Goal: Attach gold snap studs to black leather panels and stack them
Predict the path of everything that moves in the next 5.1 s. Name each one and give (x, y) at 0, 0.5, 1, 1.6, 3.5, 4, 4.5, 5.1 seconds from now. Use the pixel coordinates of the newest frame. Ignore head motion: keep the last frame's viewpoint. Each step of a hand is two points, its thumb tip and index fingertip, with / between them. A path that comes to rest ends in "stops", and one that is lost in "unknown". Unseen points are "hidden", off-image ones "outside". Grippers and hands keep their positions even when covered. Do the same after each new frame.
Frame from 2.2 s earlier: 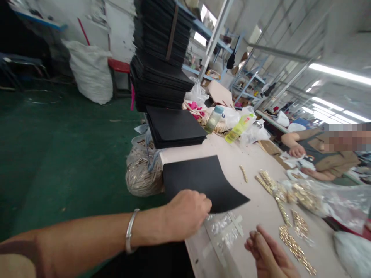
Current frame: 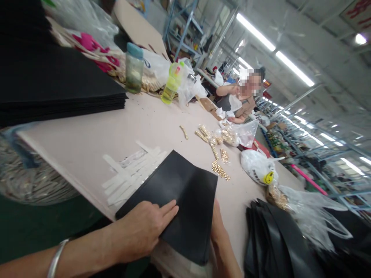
black leather panel: (177, 202) (173, 204) (175, 205) (178, 202) (343, 265) (273, 213) stops
gold snap cap: hidden hidden (214, 171) (174, 210) hidden hidden hidden hidden
gold snap stud: hidden hidden hidden hidden (163, 209) (162, 219) (162, 207) (161, 197)
left hand: (149, 232)/(179, 209) (163, 256)/(175, 216) (168, 246)/(174, 216) (167, 247)/(167, 225) (167, 204)/(180, 192) (165, 219)/(181, 188) unknown

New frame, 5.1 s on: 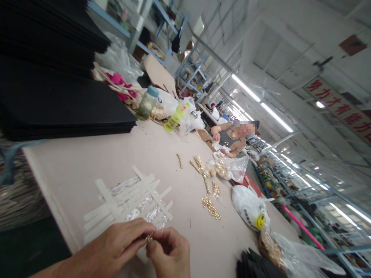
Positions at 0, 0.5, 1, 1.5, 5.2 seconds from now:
black leather panel: (61, 99) (61, 99) (61, 99) (61, 99) (125, 229)
gold snap stud: (149, 238) (146, 235) (143, 233) (143, 237) hidden
left hand: (148, 242)/(158, 240) (138, 243)/(160, 234) (137, 236)/(149, 232) (140, 239)/(149, 232) unknown
right hand: (148, 240)/(149, 240) (146, 235)/(147, 235) (142, 237)/(141, 233) (144, 239)/(147, 234) (153, 219)/(150, 217)

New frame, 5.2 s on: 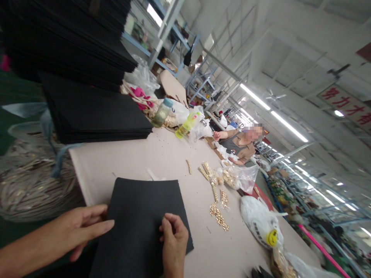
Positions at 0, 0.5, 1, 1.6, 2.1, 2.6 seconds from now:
black leather panel: (142, 225) (149, 222) (136, 243) (137, 236) (144, 233) (168, 241)
gold snap stud: hidden (164, 220) (163, 223) (146, 232) hidden hidden
right hand: (165, 219)/(163, 217) (165, 219)/(163, 219) (163, 222)/(163, 222) (145, 233)/(144, 235) (148, 231)/(155, 226) (198, 228)/(197, 223)

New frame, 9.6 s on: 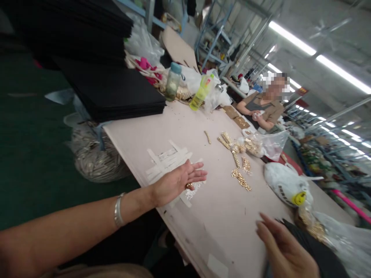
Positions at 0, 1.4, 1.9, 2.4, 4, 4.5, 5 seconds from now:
black leather panel: (110, 85) (110, 85) (110, 85) (110, 85) (114, 87) (121, 110) (137, 137)
left hand: (191, 159)/(204, 165) (197, 186)/(196, 187) (197, 183)/(196, 185) (200, 183)/(196, 186) (137, 104)/(134, 97) (156, 139)/(153, 141) (107, 143)/(102, 146)
right hand: (260, 232)/(262, 219) (194, 192)/(187, 177) unknown

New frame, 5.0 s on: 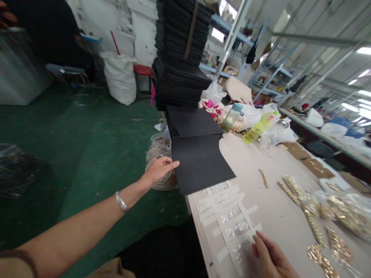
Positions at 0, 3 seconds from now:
black leather panel: (200, 162) outside
left hand: (179, 162)/(173, 163) outside
right hand: (257, 238)/(258, 235) outside

